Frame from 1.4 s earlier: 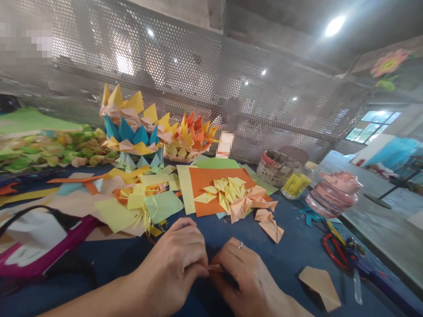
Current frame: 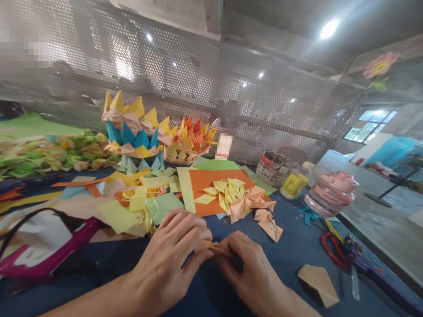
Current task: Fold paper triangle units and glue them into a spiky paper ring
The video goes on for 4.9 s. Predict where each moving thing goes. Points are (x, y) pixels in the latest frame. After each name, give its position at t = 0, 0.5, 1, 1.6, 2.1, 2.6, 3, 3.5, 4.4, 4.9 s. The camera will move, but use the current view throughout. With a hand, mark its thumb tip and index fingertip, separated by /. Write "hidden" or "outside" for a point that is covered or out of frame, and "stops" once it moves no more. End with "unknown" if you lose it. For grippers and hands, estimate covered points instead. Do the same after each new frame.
chain of folded peach paper units: (211, 247) (209, 244) (206, 248) (206, 248) (217, 255) (217, 255) (219, 252) (218, 248) stops
folded peach paper unit: (319, 284) (319, 284) (319, 284) (319, 284) (319, 284) (319, 284) (319, 284) (280, 248) (254, 249) (254, 249)
dark blue hot glue gun: (375, 269) (375, 269) (375, 269) (375, 269) (375, 269) (375, 269) (375, 269) (375, 269) (376, 277) (421, 266)
left hand: (206, 244)/(210, 245) (206, 244)/(215, 228) (199, 245)/(211, 234) (201, 255)/(212, 239) (210, 254)/(212, 260) (210, 254)/(224, 260) (210, 250)/(227, 257) (210, 246)/(227, 253) stops
right hand: (223, 253)/(225, 264) (223, 252)/(222, 261) (222, 249)/(219, 256) (223, 251)/(220, 259) (220, 256)/(221, 266) (229, 261)/(225, 246) (312, 256)/(306, 249) (284, 240)/(287, 250) (388, 291)/(371, 269) (406, 270)/(396, 267)

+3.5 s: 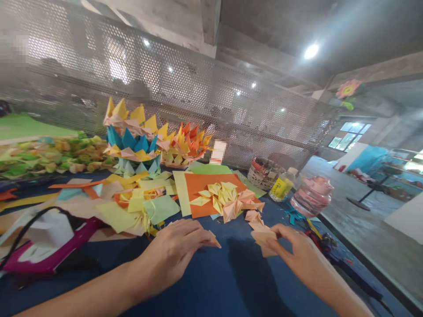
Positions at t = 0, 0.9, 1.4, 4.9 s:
chain of folded peach paper units: (211, 241) (214, 243) (213, 242) (202, 218)
folded peach paper unit: (265, 241) (251, 250) stops
dark blue hot glue gun: (344, 262) (345, 266) (375, 253) (244, 233)
left hand: (205, 240)/(219, 245) (206, 244)/(220, 246) (205, 241)/(219, 244) (191, 222)/(200, 224)
right hand: (269, 235)/(271, 244) (354, 277)/(342, 260) (365, 257)/(360, 256) (241, 250)/(245, 252)

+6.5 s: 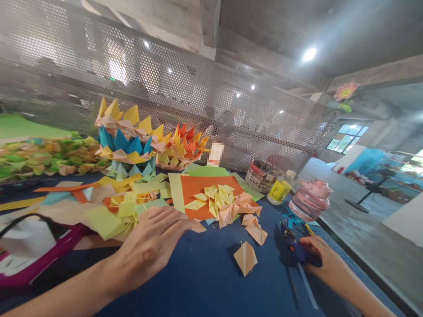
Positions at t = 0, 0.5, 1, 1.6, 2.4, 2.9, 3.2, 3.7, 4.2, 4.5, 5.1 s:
chain of folded peach paper units: (195, 225) (196, 227) (194, 224) (192, 223) (194, 226) (194, 233) (194, 246) (192, 240) (194, 225) (197, 220) (201, 231)
folded peach paper unit: (245, 258) (245, 258) (245, 258) (219, 227) (221, 228) (214, 240) (209, 244) (204, 241) (215, 238) (201, 269) (204, 261)
dark blue hot glue gun: (299, 247) (301, 252) (299, 257) stops
left hand: (186, 229)/(195, 230) (186, 229)/(197, 230) (186, 225)/(195, 228) (184, 220)/(188, 228) (188, 225)/(193, 232) (195, 236)/(192, 244) (196, 249)/(193, 256) (193, 239)/(190, 250) (192, 228)/(194, 233) (191, 225)/(197, 228) (193, 248)/(205, 239)
right hand: (302, 260)/(298, 245) (306, 259)/(303, 244) (266, 260)/(243, 239) (221, 224)/(222, 212) (222, 230)/(223, 222) (229, 268)/(213, 265) (214, 277)/(201, 278) (230, 240)/(226, 220) (222, 231)/(223, 214) (211, 251)/(215, 249) (210, 243)/(210, 250)

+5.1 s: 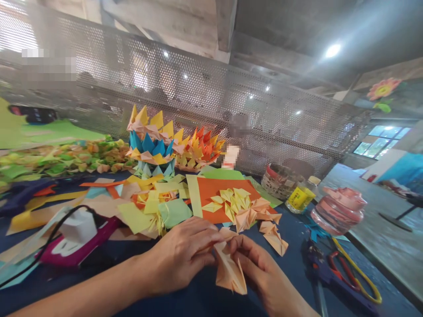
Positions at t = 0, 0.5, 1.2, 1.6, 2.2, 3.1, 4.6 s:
chain of folded peach paper units: (222, 235) (221, 238) (217, 241) (216, 248) (220, 243) (219, 247) (218, 247)
folded peach paper unit: (230, 267) (235, 269) (231, 256) (231, 253) (245, 250) (231, 265) (231, 254)
left hand: (215, 252)/(227, 244) (222, 256)/(226, 247) (214, 245)/(219, 255) (217, 251)/(218, 262) (219, 251)/(222, 257) (214, 250)/(221, 257) (217, 250)/(213, 258)
right hand: (233, 249)/(232, 256) (232, 250)/(232, 260) (227, 269)/(226, 246) (234, 248)/(233, 262) (239, 244)/(246, 251) (232, 274)/(224, 239) (232, 250)/(231, 261)

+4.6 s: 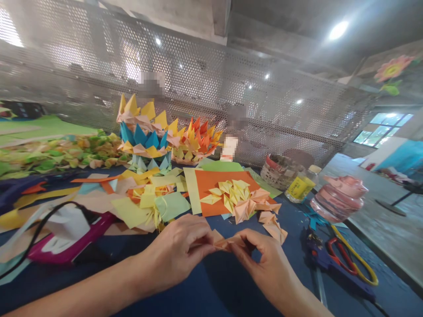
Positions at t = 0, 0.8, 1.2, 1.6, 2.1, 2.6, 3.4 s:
chain of folded peach paper units: (216, 239) (216, 241) (216, 241) (216, 242) (217, 243) (212, 255) (196, 243)
folded peach paper unit: (229, 245) (230, 248) (229, 249) (229, 249) (230, 251) (226, 260) (222, 264)
left hand: (215, 241)/(211, 249) (213, 241)/(209, 252) (212, 242)/(212, 251) (213, 244)/(213, 252) (214, 246)/(217, 253) (216, 255)/(217, 261) (207, 250)/(210, 267)
right hand: (231, 241)/(230, 251) (226, 248)/(233, 263) (227, 249)/(225, 259) (227, 251)/(226, 258) (226, 254)/(220, 256) (225, 256)/(220, 264) (224, 259)/(220, 270)

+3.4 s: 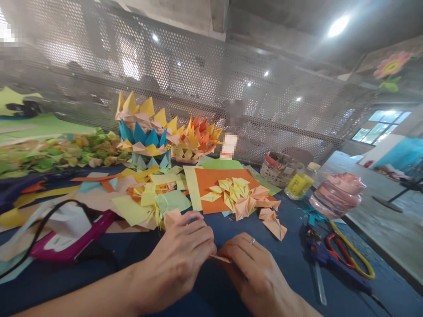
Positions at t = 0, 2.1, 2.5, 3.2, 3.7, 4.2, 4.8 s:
chain of folded peach paper units: (197, 240) (203, 224) (193, 230) (197, 241) (197, 236) (200, 238) (193, 237)
folded peach paper unit: (223, 259) (229, 239) (228, 254) (230, 250) (226, 250) (230, 252) (231, 257)
dark blue hot glue gun: (331, 260) (331, 260) (331, 260) (331, 260) (331, 260) (331, 260) (322, 248)
left hand: (208, 246)/(212, 263) (215, 242)/(225, 227) (216, 250)/(234, 235) (212, 247)/(227, 239) (213, 252)/(222, 249) (212, 249)/(227, 255) (211, 257)/(232, 262)

